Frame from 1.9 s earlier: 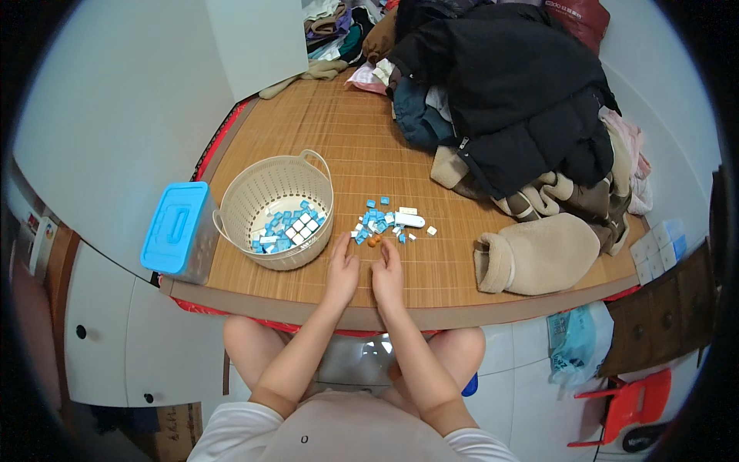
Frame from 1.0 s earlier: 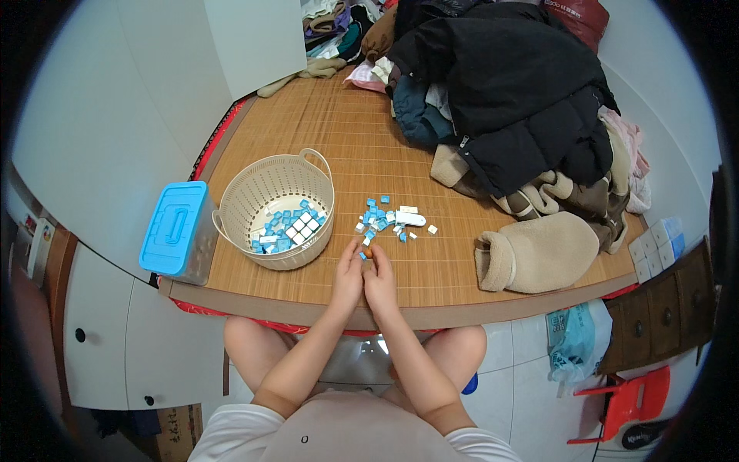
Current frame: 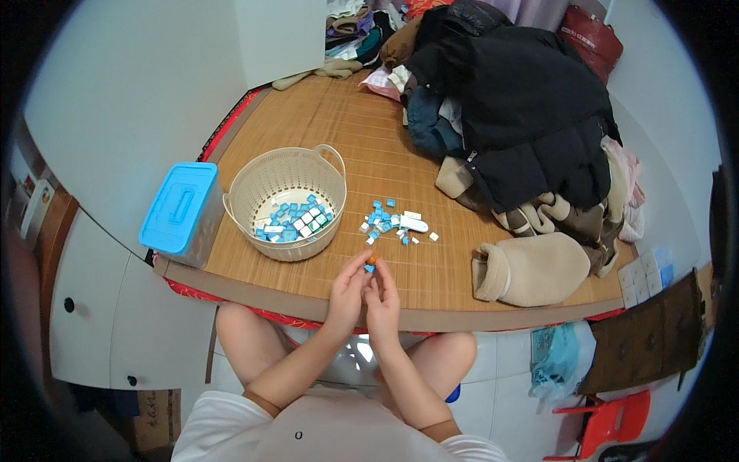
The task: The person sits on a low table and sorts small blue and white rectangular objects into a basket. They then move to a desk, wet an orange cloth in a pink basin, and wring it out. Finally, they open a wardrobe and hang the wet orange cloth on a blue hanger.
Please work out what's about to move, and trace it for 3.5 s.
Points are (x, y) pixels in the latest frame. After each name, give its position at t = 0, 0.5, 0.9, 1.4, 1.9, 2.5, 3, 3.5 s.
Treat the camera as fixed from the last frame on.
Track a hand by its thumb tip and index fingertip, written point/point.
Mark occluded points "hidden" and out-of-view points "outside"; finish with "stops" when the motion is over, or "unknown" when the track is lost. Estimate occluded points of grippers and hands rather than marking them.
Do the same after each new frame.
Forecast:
orange piece with blue tiles: (369, 266) (328, 235) (282, 223) hidden hidden hidden hidden hidden
small bunch of blue and white tiles: hidden hidden hidden hidden (372, 237) (374, 237) (377, 247) (376, 256)
left hand: (361, 271)/(369, 254) (315, 252)/(321, 225) (271, 239)/(274, 215) (288, 248)/(292, 220) (361, 255)/(364, 233) (366, 247)/(372, 228) (372, 252)/(377, 239) (371, 263)/(374, 248)
right hand: (367, 287)/(376, 262) (332, 268)/(334, 232) (289, 259)/(287, 224) (310, 262)/(312, 227) (376, 270)/(385, 249) (374, 262)/(387, 240) (371, 259)/(383, 236) (372, 267)/(377, 249)

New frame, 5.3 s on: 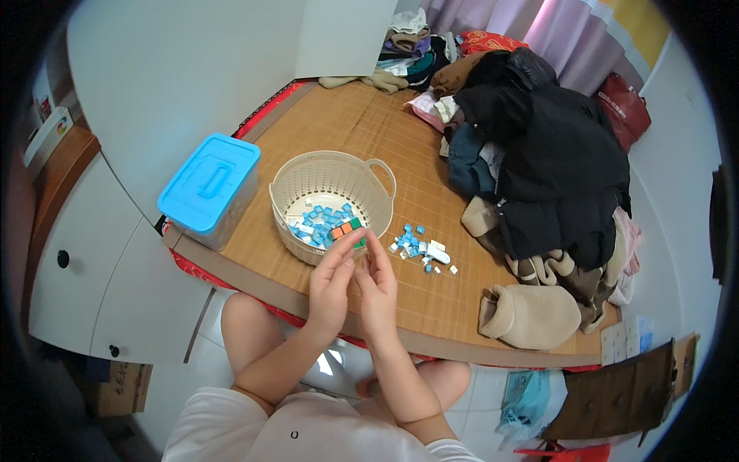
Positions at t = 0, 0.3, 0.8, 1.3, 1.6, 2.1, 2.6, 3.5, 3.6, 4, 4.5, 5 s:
pile of blue and white tiles: (420, 248) (420, 248) (422, 250) (423, 265) (419, 275) stops
small bunch of blue and white tiles: hidden hidden hidden hidden hidden (402, 292) (406, 293) (397, 268) (384, 257) hidden hidden hidden
left hand: (351, 260)/(360, 233) (395, 270)/(405, 249) (413, 229)/(411, 219) (425, 260)/(429, 254) (404, 273)/(411, 263) (388, 305)/(395, 285) (397, 307)/(403, 289) (377, 291)/(386, 264) (362, 283)/(371, 255) (322, 266)/(325, 234) (340, 285)/(347, 248) (382, 304)/(385, 281)
right hand: (359, 270)/(370, 234) (413, 286)/(426, 262) (435, 267)/(454, 255) (428, 270)/(434, 255) (437, 278)/(445, 258) (402, 315)/(416, 292) (401, 311)/(411, 289) (392, 298)/(407, 265) (381, 291)/(395, 255) (340, 265)/(349, 228) (360, 287)/(373, 251) (396, 309)/(410, 286)

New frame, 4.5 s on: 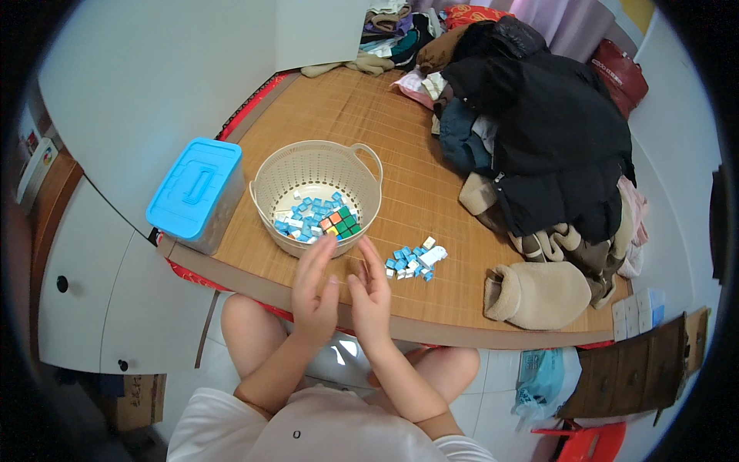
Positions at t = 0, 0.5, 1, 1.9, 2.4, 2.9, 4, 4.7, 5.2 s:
small bunch of white tiles: hidden (394, 273) (394, 279) (397, 287) (396, 284) (399, 287) (404, 276) (314, 227) hidden
left hand: (330, 279)/(333, 241) (381, 294)/(383, 270) (383, 295)/(388, 272) (388, 299)/(398, 278) (388, 295)/(393, 274) (388, 295)/(393, 275) (389, 296)/(397, 270) (308, 251)/(303, 219) (317, 257)/(311, 225)
right hand: (354, 279)/(363, 241) (396, 297)/(409, 273) (393, 299)/(402, 276) (387, 306)/(403, 278) (388, 306)/(404, 280) (396, 306)/(412, 283) (399, 291)/(408, 268) (318, 241)/(321, 208) (339, 262)/(348, 222)

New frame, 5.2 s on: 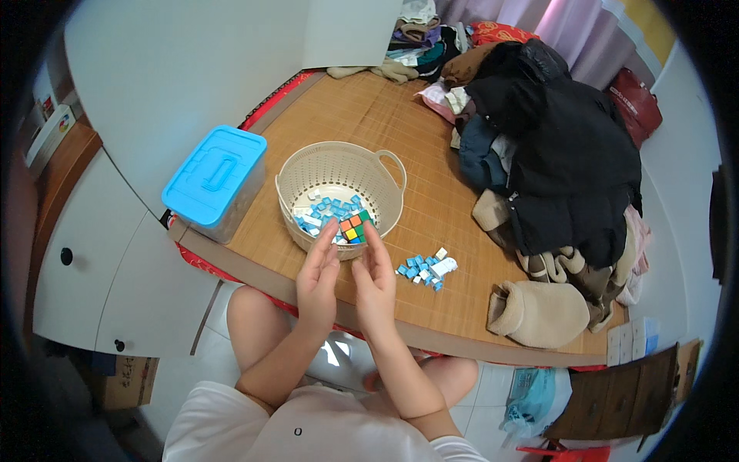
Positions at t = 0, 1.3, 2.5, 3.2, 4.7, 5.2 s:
small white-faced tile: hidden (413, 280) (420, 285) (371, 233) hidden hidden
small bunch of blue tiles: hidden hidden hidden hidden (405, 270) (405, 285)
left hand: (336, 257)/(333, 225) (400, 287)/(410, 271) (403, 299)/(413, 282) (353, 261)/(363, 233) (394, 279)/(403, 261) (382, 287)/(392, 268)
right hand: (357, 264)/(369, 225) (405, 300)/(420, 278) (408, 310)/(424, 285) (363, 278)/(381, 231) (399, 299)/(416, 277) (401, 305)/(417, 281)

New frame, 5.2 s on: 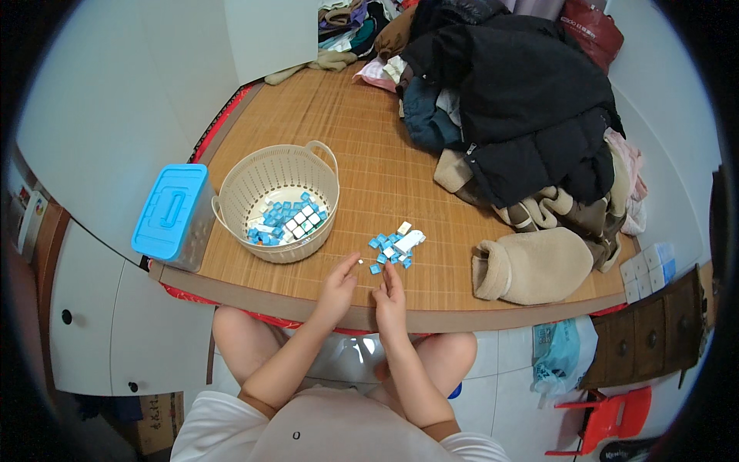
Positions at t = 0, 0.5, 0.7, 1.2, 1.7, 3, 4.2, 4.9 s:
small bunch of blue tiles: (375, 269) (372, 268) (372, 268) (372, 267) (371, 269) (377, 279) (283, 221) hidden
left hand: (353, 277)/(359, 255) (368, 277)/(376, 260) (364, 278)/(374, 259) (360, 277)/(368, 256) (361, 281)/(369, 258) (370, 276)/(374, 262) (274, 245)/(275, 216) (252, 241)/(250, 212)
right hand: (375, 291)/(388, 262) (370, 283)/(379, 258) (371, 284)/(382, 257) (381, 283)/(380, 260) (377, 281)/(381, 255) (373, 287)/(382, 263) (290, 229)/(287, 212) (280, 227)/(284, 200)

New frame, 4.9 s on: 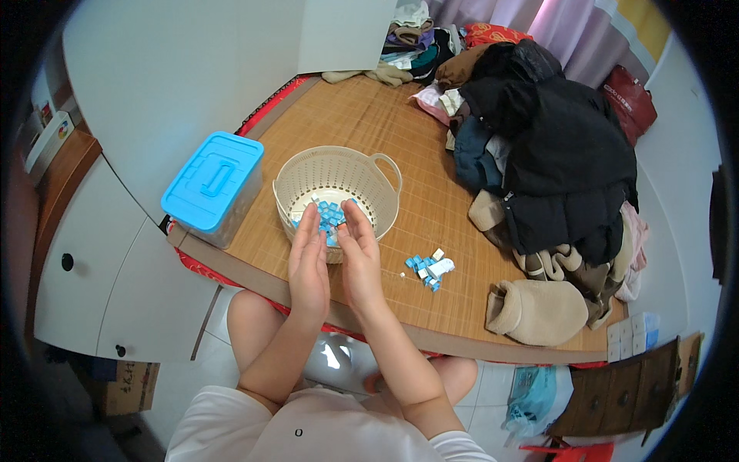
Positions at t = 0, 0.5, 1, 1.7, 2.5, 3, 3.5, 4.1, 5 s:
left hand: (314, 236)/(312, 206) (379, 269)/(384, 243) (398, 277)/(408, 256) (385, 280)/(398, 269) (393, 288)/(405, 275) (398, 289)/(404, 275) (400, 288)/(404, 275) (390, 269)/(393, 246) (321, 235)/(321, 209)
right hand: (342, 229)/(348, 204) (389, 285)/(403, 260) (407, 306)/(425, 287) (401, 305)/(419, 285) (397, 298)/(413, 278) (397, 296)/(411, 279) (400, 298)/(409, 281) (397, 280)/(410, 256) (348, 256)/(363, 217)

